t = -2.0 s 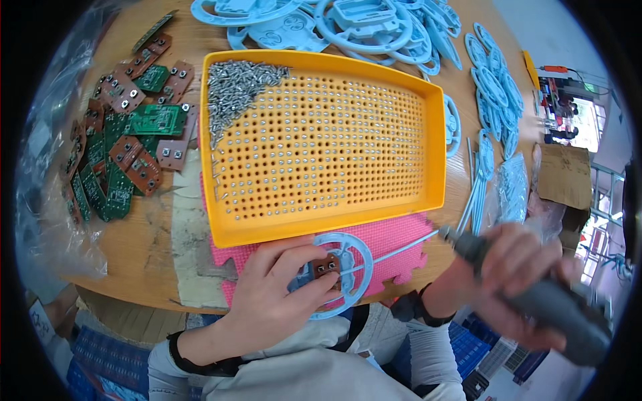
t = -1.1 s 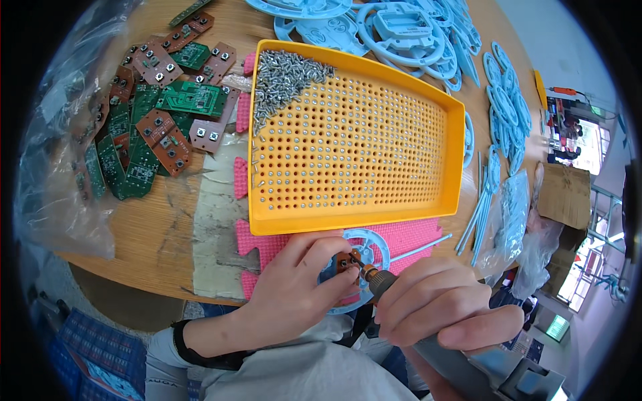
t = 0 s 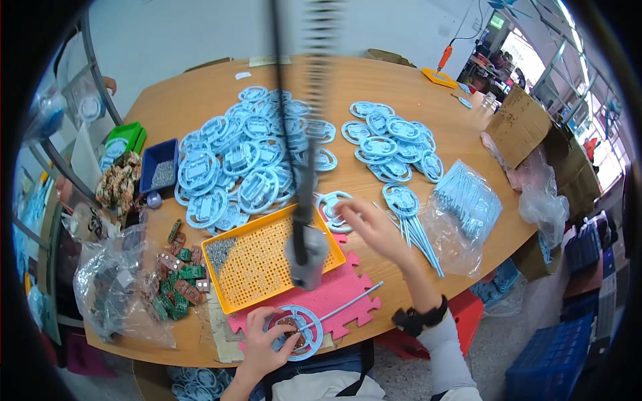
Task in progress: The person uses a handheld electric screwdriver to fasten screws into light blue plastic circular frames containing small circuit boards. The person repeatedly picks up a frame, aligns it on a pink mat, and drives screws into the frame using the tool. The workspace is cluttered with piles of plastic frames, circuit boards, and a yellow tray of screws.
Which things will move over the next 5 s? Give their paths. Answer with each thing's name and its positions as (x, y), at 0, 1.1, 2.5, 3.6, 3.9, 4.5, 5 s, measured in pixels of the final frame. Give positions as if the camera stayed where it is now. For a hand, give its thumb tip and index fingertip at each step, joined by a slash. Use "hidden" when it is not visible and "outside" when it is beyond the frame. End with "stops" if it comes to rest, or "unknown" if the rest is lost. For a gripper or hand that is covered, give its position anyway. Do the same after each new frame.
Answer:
light blue frame with circuit board and rod: (294, 333) (299, 330) (300, 335) (301, 331) (323, 331) (293, 342) (323, 350)
light blue circular cover: (336, 212) (317, 329) (308, 329) (302, 327) (320, 325) (293, 334) (329, 355)
left hand: (296, 337)/(291, 331) (284, 338)/(278, 324) (292, 340)/(286, 323) (307, 332)/(292, 310) (312, 348)/(305, 321) (289, 345)/(279, 330) (313, 364)/(327, 338)
right hand: (338, 218)/(336, 207) (333, 347)/(303, 328) (318, 347)/(290, 333) (301, 352)/(271, 317) (329, 315)/(323, 308) (318, 348)/(305, 322) (356, 350)/(334, 326)

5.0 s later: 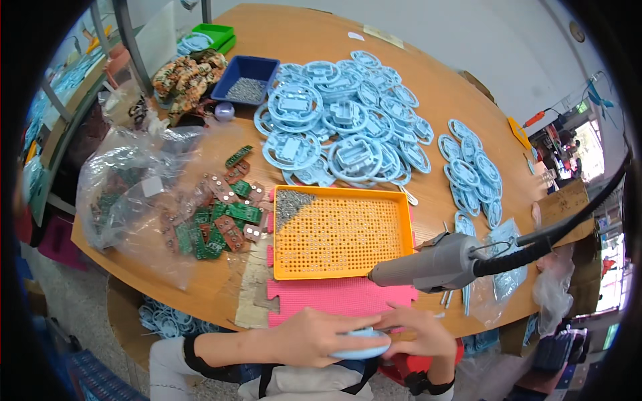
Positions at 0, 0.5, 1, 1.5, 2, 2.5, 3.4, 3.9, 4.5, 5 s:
grey electric screwdriver: (429, 267) (451, 272) (459, 236) (452, 233) (455, 266) (410, 284) (412, 275) (442, 244) (440, 242) (453, 267)
light blue frame with circuit board and rod: (359, 346) (351, 312) (351, 316) (351, 318) (352, 319) (353, 321) (353, 316) stops
left hand: (345, 358)/(378, 338) (351, 344)/(371, 325) (352, 342)/(376, 326) (351, 343)/(375, 326) (349, 344)/(377, 327) (348, 347)/(371, 331) (347, 342)/(370, 327) (350, 339)/(377, 327) (352, 342)/(372, 321) (350, 341)/(373, 330)
right hand: (383, 353)/(377, 325) (436, 297)/(428, 262) (480, 288)/(463, 225) (466, 284)/(454, 226) (480, 312)/(481, 256) (402, 325)/(420, 294) (431, 320)/(411, 295) (472, 292)/(454, 229) (468, 292)/(449, 228) (491, 305)/(471, 254)

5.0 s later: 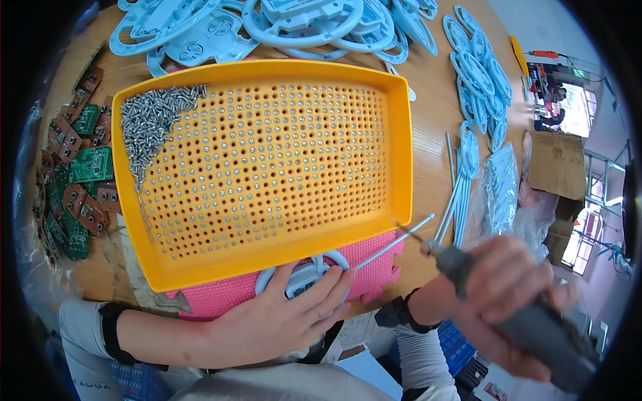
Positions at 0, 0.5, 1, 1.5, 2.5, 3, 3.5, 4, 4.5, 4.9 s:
grey electric screwdriver: (517, 311) (432, 379) (411, 382) (438, 375) (526, 266) outside outside outside (422, 377) (418, 379)
light blue frame with circuit board and rod: (304, 282) (303, 278) (305, 279) (306, 280) (306, 283) (316, 279) stops
left hand: (307, 326)/(339, 305) (312, 325)/(335, 306) (313, 322)/(339, 303) (315, 325)/(339, 303) (308, 323)/(341, 300) (322, 323)/(341, 294) (320, 316)/(339, 282) (327, 323)/(345, 296) (323, 326)/(340, 298) (324, 325)/(336, 299)
right hand: (534, 383)/(555, 298) outside/(443, 397) outside outside (520, 343)/(529, 199) outside outside outside outside/(425, 350) (401, 386)/(415, 346)

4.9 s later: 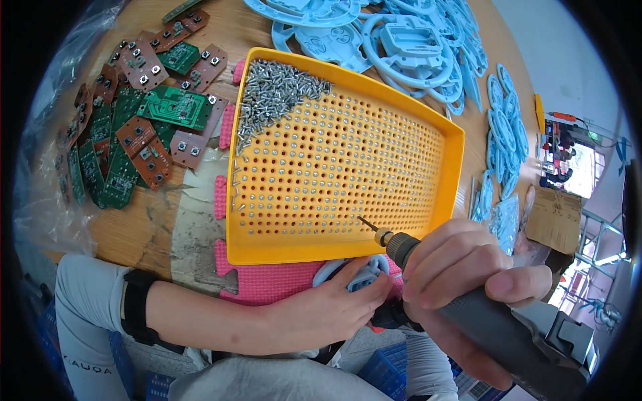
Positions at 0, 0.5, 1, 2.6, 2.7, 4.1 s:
grey electric screwdriver: (492, 316) (504, 335) (411, 383) (489, 323) (486, 324) (392, 381)
left hand: (349, 322)/(362, 300) (343, 323)/(377, 298) (342, 326)/(355, 306) (338, 330)/(368, 303) (339, 331)/(368, 304) (348, 307)/(375, 291)
right hand: (478, 327)/(491, 292) (519, 379)/(540, 336) outside (472, 385)/(494, 283) (472, 379)/(492, 283) outside/(388, 396)

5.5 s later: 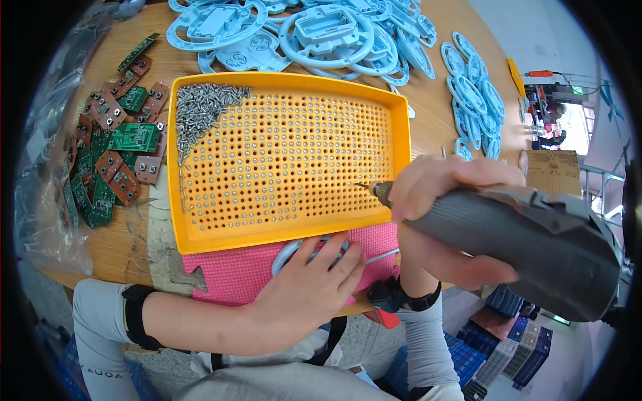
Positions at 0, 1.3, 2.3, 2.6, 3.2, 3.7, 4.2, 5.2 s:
grey electric screwdriver: (507, 236) (451, 331) (483, 318) (487, 261) stops
light blue frame with circuit board and rod: (314, 265) (315, 266) (140, 362) hidden hidden hidden hidden hidden
light blue circular frame: (326, 34) (326, 34) (326, 34) (326, 34) (311, 39) (468, 105) (308, 301) (281, 289)
brown circuit board: hidden hidden hidden hidden hidden (118, 181) (278, 316) (277, 289)
left hand: (334, 303)/(354, 260) (339, 299)/(347, 279) (173, 377)/(159, 352) (204, 325)/(198, 306) (133, 179)/(119, 160) (116, 178)/(114, 168) (257, 319)/(274, 315) (278, 308)/(277, 290)
right hand: (507, 307)/(486, 174) (445, 396)/(445, 303) (441, 282)/(421, 205) (386, 114)/(393, 87) (312, 65)/(322, 31) (492, 113)/(459, 82) (339, 275)/(319, 264) (309, 269)/(317, 247)

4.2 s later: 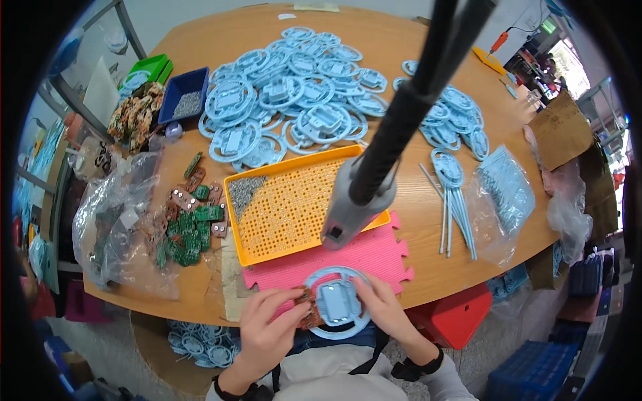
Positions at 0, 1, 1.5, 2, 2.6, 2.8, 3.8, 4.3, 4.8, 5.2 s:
grey electric screwdriver: (356, 204) (356, 204) (356, 204) (356, 204) (356, 204) (356, 204) (356, 204) (356, 204) (356, 204) (368, 219)
light blue circular frame: (336, 303) (312, 294) stops
brown circuit board: (309, 309) (311, 296) (311, 296) (308, 295) (312, 294) (311, 294) (312, 294) (314, 295) stops
thin light blue rod: hidden hidden hidden (446, 236) (394, 269) (385, 274) (371, 276) (368, 274) (355, 271) (355, 271)
left hand: (296, 315)/(303, 304) (316, 313)/(311, 296) (315, 318)/(310, 294) (315, 317)/(311, 295) (316, 313)/(313, 294) (318, 315)/(312, 294) (319, 316)/(313, 293) (322, 317)/(317, 293) stops
right hand: (355, 279)/(343, 277) (332, 278)/(335, 262) (446, 201)/(452, 200) (444, 212)/(444, 205) (394, 277)/(384, 266) (389, 279)/(375, 269) (371, 286)/(359, 278) (372, 285)/(352, 279) (375, 283)/(376, 256) (355, 253)/(370, 196)

